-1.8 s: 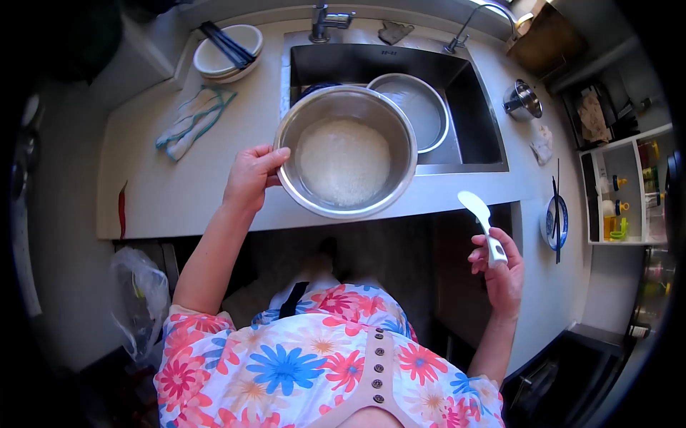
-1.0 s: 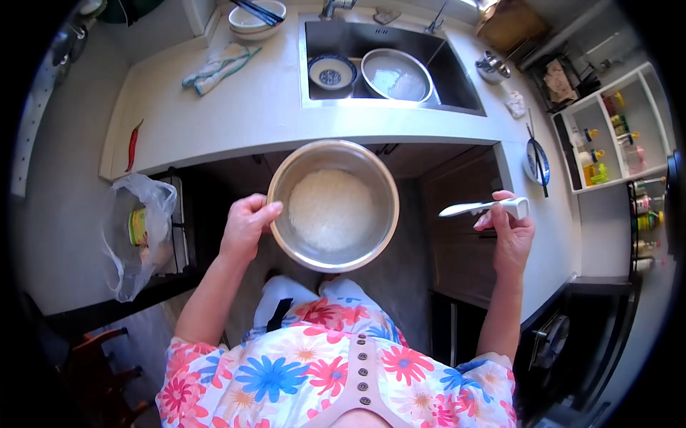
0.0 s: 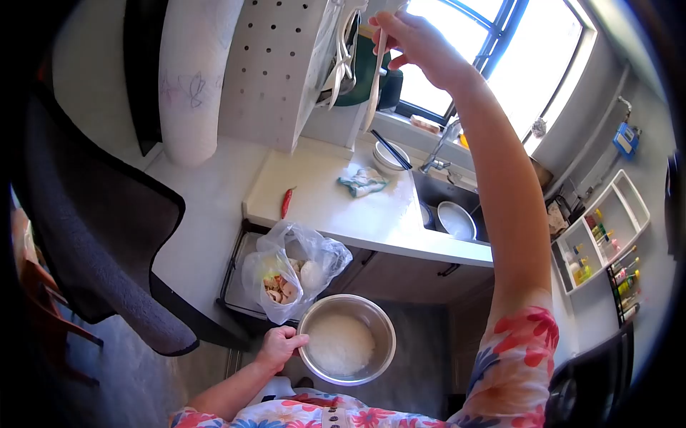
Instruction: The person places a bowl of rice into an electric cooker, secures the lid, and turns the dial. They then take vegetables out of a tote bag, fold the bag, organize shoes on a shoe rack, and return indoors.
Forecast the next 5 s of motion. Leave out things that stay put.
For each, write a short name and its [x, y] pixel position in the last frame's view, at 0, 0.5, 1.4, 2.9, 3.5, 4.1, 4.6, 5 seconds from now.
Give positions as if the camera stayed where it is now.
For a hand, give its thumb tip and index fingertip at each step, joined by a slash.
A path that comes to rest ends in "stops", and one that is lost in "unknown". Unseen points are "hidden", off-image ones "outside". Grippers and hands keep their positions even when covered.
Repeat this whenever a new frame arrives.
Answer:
steel bowl of rice: [346, 339] [308, 341] outside [58, 322] [41, 175] [81, 124] [102, 132] [103, 132]
left hand: [307, 338]/[305, 342] [267, 330]/[267, 332] [234, 402]/[231, 403] [68, 308]/[69, 305] [54, 163]/[55, 170] [107, 103]/[106, 109] [128, 133]/[133, 131] [125, 131]/[132, 134]
right hand: [379, 17]/[374, 33] [329, 23]/[339, 38] outside [85, 383]/[84, 381] [40, 235]/[42, 235] [61, 147]/[70, 146] [94, 174]/[93, 181] [96, 182]/[92, 187]

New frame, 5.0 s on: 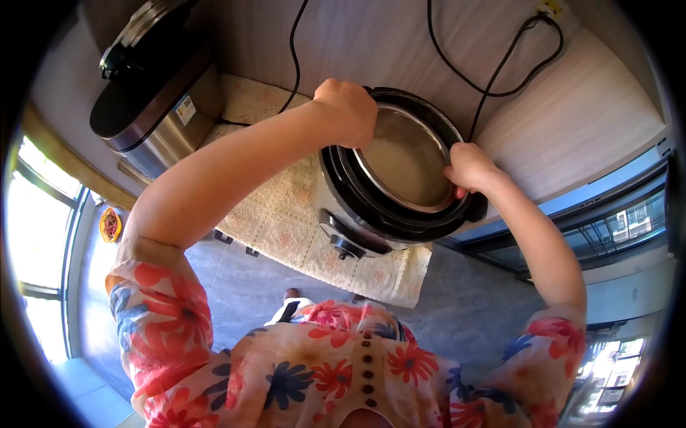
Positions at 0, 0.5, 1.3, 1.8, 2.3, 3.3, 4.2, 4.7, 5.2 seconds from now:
steel bowl of rice: [405, 157] [404, 160] [390, 151] [390, 151] [390, 151] [390, 151] hidden hidden hidden
steel cooker lid with black handle: [141, 34] [141, 34] [141, 34] [153, 33] [220, 56] [515, 111] [410, 156] [411, 160] [417, 162]
left hand: [357, 131]/[348, 127] [319, 97]/[306, 93] [89, 82]/[113, 85] [107, 76]/[119, 73] [131, 138]/[142, 123] [276, 220]/[290, 212] [254, 226]/[266, 222] [252, 220]/[265, 218] [252, 229]/[264, 226]
right hand: [454, 172]/[459, 179] [464, 162]/[458, 159] [447, 157]/[456, 161] [439, 184]/[442, 191] [353, 150]/[328, 144] [540, 115]/[536, 104] [429, 130]/[446, 123] [443, 131]/[446, 115] [397, 106]/[392, 79]

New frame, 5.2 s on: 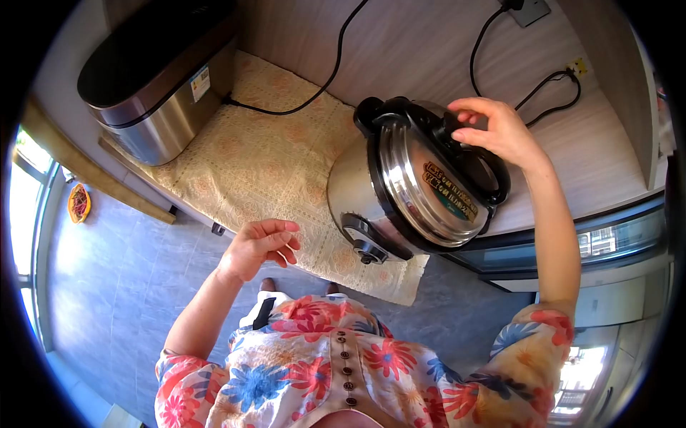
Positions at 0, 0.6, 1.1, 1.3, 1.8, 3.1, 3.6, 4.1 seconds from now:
left hand: [286, 234]/[296, 231] [292, 244]/[301, 241] [264, 195]/[266, 190] [264, 193]/[265, 190] [264, 196]/[264, 193] [266, 197]/[267, 192] [265, 197]/[266, 192] [269, 222]/[252, 210]
right hand: [461, 138]/[456, 109] [456, 134]/[448, 116] [394, 282]/[398, 283] [359, 276]/[364, 282] [359, 258]/[357, 266] [374, 264]/[350, 258] [359, 309]/[343, 307] [433, 346]/[427, 347]

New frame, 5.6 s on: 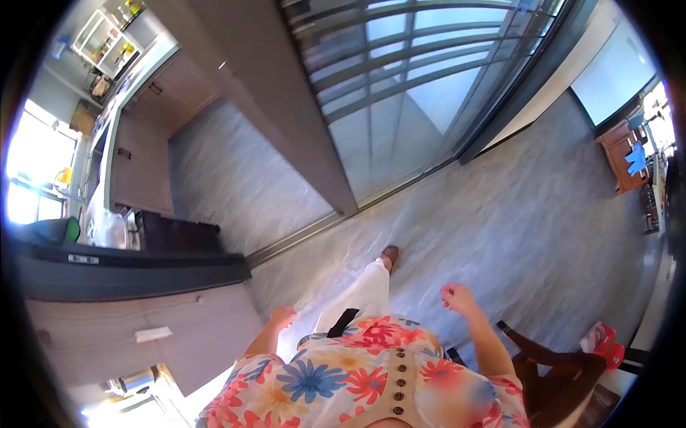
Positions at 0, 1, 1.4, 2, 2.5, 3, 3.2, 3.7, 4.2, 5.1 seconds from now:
left hand: [295, 316]/[296, 315] [463, 221]/[459, 224] [493, 204]/[489, 207] [544, 156]/[540, 157] [565, 154]/[562, 157] [583, 120]/[580, 121] [587, 130]/[585, 130] [586, 130]/[584, 132] [578, 87]/[576, 88] [555, 61]/[555, 63]
right hand: [443, 290]/[443, 295] [547, 230]/[547, 236] [559, 165]/[558, 170] [586, 208]/[584, 212] [604, 148]/[603, 151] [612, 176]/[612, 179] [616, 173]/[616, 176] [614, 130]/[614, 133] [609, 126]/[609, 128] [579, 60]/[580, 62]

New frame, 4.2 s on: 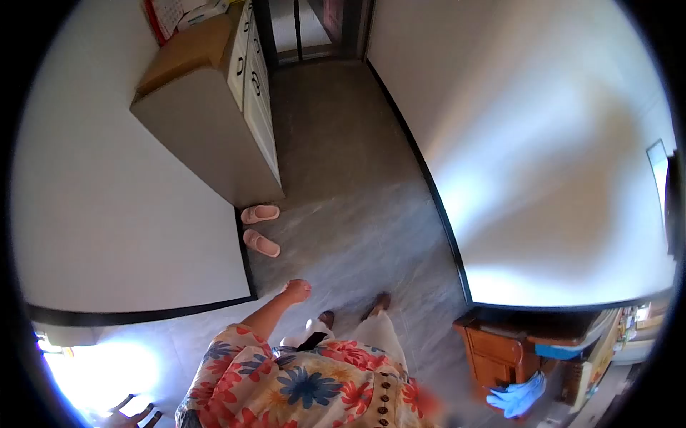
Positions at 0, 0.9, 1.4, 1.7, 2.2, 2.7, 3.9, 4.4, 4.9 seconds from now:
left hand: [309, 292]/[309, 291] [316, 205]/[315, 209] [333, 146]/[331, 146] [337, 135]/[335, 138] [324, 119]/[325, 121] [319, 122]/[318, 125] outside outside outside
right hand: [397, 382]/[394, 383] [442, 188]/[444, 192] [435, 155]/[432, 154] [403, 40]/[400, 42] outside outside [360, 3]/[357, 3] [364, 11]/[362, 12] [363, 16]/[361, 17]

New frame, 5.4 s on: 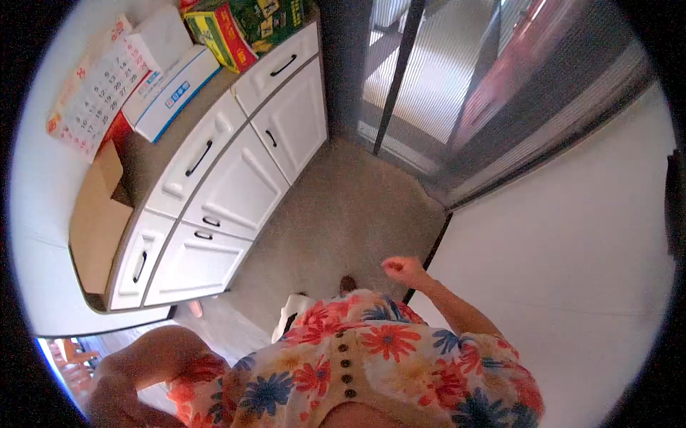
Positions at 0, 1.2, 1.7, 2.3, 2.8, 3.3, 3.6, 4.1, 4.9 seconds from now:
right hand: [387, 271]/[386, 265] [348, 283]/[344, 278] [342, 284]/[343, 284] [310, 292]/[312, 293] [267, 279]/[267, 276] [269, 257]/[269, 256] [260, 258]/[261, 256] [235, 284]/[236, 281] [162, 351]/[164, 348]

